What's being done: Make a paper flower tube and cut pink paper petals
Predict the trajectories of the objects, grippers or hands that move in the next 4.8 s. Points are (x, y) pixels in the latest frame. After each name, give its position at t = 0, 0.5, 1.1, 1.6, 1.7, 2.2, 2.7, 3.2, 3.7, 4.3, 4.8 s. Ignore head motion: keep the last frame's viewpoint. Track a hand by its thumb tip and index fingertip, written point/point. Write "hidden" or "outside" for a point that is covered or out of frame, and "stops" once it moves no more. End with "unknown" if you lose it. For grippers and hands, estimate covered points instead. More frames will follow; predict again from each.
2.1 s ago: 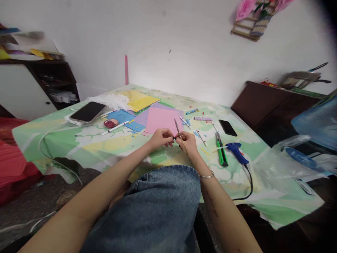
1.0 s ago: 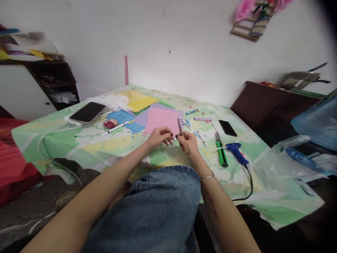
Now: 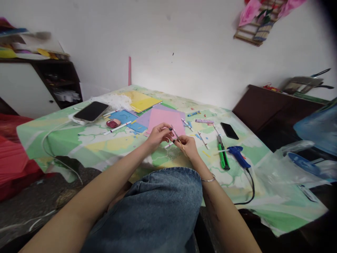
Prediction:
gold-handled scissors: (178, 139) (178, 139) (178, 139) (181, 135) (182, 134) (184, 134) (184, 134) (184, 133) (185, 133) (180, 136) (180, 137)
small pink paper petal: (173, 131) (173, 131) (173, 130) (172, 130) (172, 130) (176, 135) (176, 136) (177, 136) (177, 137) (175, 139) (174, 138)
left hand: (172, 130)/(171, 129) (172, 131)/(171, 129) (172, 130)/(171, 129) (172, 130)/(171, 129) (172, 130)/(171, 129) (175, 135)/(176, 135) (173, 135)/(175, 136) (175, 131)/(174, 135) (176, 134)/(176, 135) (178, 139)/(176, 139) (176, 135)/(176, 136)
right hand: (173, 142)/(177, 145) (174, 141)/(177, 145) (173, 140)/(177, 145) (176, 136)/(180, 143) (177, 136)/(181, 142) (178, 136)/(178, 136) (180, 137)/(180, 137) (179, 138)/(179, 138) (180, 137)/(180, 138) (176, 140)/(177, 141) (175, 139)/(175, 139)

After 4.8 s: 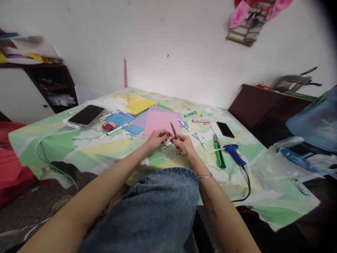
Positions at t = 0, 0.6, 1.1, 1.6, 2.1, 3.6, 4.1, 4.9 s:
small pink paper petal: (171, 138) (172, 138) (173, 137) (173, 139) (171, 130) stops
left hand: (172, 135)/(172, 137) (174, 136)/(172, 138) (174, 138)/(172, 139) (175, 140)/(173, 141) (170, 130)/(169, 129) stops

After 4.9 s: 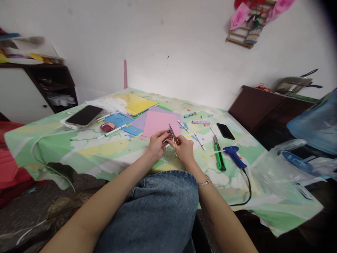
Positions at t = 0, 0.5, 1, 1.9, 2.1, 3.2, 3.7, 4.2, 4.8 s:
gold-handled scissors: (174, 138) (174, 138) (174, 138) (175, 138) (178, 137) (171, 142) (169, 142) (167, 138) (166, 141)
small pink paper petal: (171, 134) (170, 133) (169, 133) (168, 132) (166, 132) (158, 138) (155, 138) (152, 134) (151, 136)
left hand: (171, 132)/(170, 131) (171, 132)/(169, 131) (170, 131)/(168, 130) (168, 131)/(167, 130) (166, 131)/(165, 130) (156, 137)/(158, 136) (152, 140)/(154, 138) (151, 134)/(152, 133) (150, 136)/(152, 136)
right hand: (168, 139)/(174, 143) (168, 139)/(174, 144) (168, 139)/(174, 144) (169, 138)/(175, 145) (171, 136)/(177, 144) (167, 146)/(171, 144) (165, 148)/(168, 144) (168, 142)/(166, 138) (166, 144)/(167, 140)

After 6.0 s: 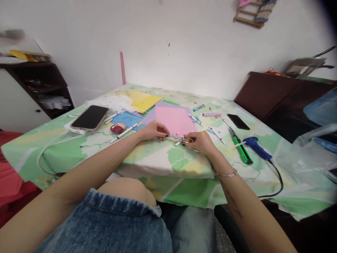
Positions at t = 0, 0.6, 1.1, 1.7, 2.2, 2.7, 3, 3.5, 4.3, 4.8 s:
gold-handled scissors: (182, 139) (182, 139) (182, 139) (184, 139) (190, 125) (188, 122) (186, 120) (193, 118) (187, 120) (182, 122)
small pink paper petal: (170, 136) (170, 136) (170, 136) (170, 136) (168, 126) hidden hidden hidden hidden hidden
pink paper strip: (177, 137) (177, 137) (177, 137) (177, 137) (177, 137) (177, 137) (181, 138) (182, 130) (178, 129) (173, 115)
left hand: (168, 137)/(169, 136) (168, 137)/(169, 136) (168, 137)/(169, 136) (168, 136)/(169, 136) (165, 126)/(169, 127) (173, 125)/(174, 125) (179, 137)/(180, 134) (178, 129)/(177, 129) (179, 122)/(177, 124) (171, 114)/(169, 115)
right hand: (185, 143)/(184, 138) (186, 143)/(184, 138) (186, 143)/(184, 138) (187, 143)/(186, 138) (189, 129)/(191, 127) unknown

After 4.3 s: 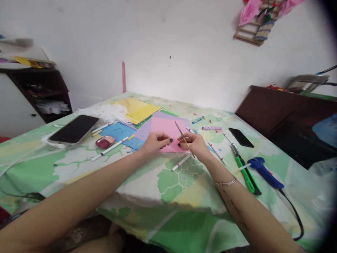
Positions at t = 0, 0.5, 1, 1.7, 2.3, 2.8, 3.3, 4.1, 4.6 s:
gold-handled scissors: (183, 137) (177, 141) (177, 141) (177, 141) (176, 141) (178, 140) (167, 156) stops
pink paper strip: (173, 145) (168, 130) (178, 125) (179, 126) (177, 127) (171, 151) stops
small pink paper piece: hidden hidden hidden hidden hidden (168, 140) (152, 145) (156, 148) (156, 148)
left hand: (173, 140)/(172, 141) (165, 129)/(163, 130) (171, 132)/(168, 134) (173, 134)/(170, 136) (171, 135)/(169, 136) (167, 137)/(163, 138) (152, 146)/(152, 144) (158, 151)/(157, 148) (159, 151)/(157, 149)
right hand: (180, 145)/(179, 140) (173, 143)/(179, 152) (171, 143)/(177, 152) (172, 142)/(178, 151) (170, 143)/(177, 152) (172, 142)/(180, 151) (162, 164)/(170, 165) stops

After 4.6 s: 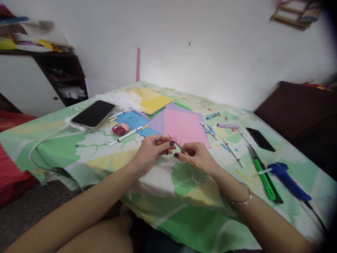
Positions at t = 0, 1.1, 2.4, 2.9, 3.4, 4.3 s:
gold-handled scissors: (182, 149) (190, 140) (194, 137) (198, 146) (198, 149) (197, 149)
small pink paper piece: (173, 141) (179, 146) (184, 141) (182, 139) (183, 143) (184, 146)
left hand: (176, 144)/(174, 141) (179, 146)/(180, 147) (185, 142)/(184, 142) (183, 140)/(181, 141) (183, 145)/(181, 145) (183, 147)/(180, 148)
right hand: (176, 155)/(187, 159) (181, 145)/(182, 146) (186, 140)/(187, 143) (194, 154)/(200, 155) (197, 158)/(201, 159) (196, 160)/(200, 159)

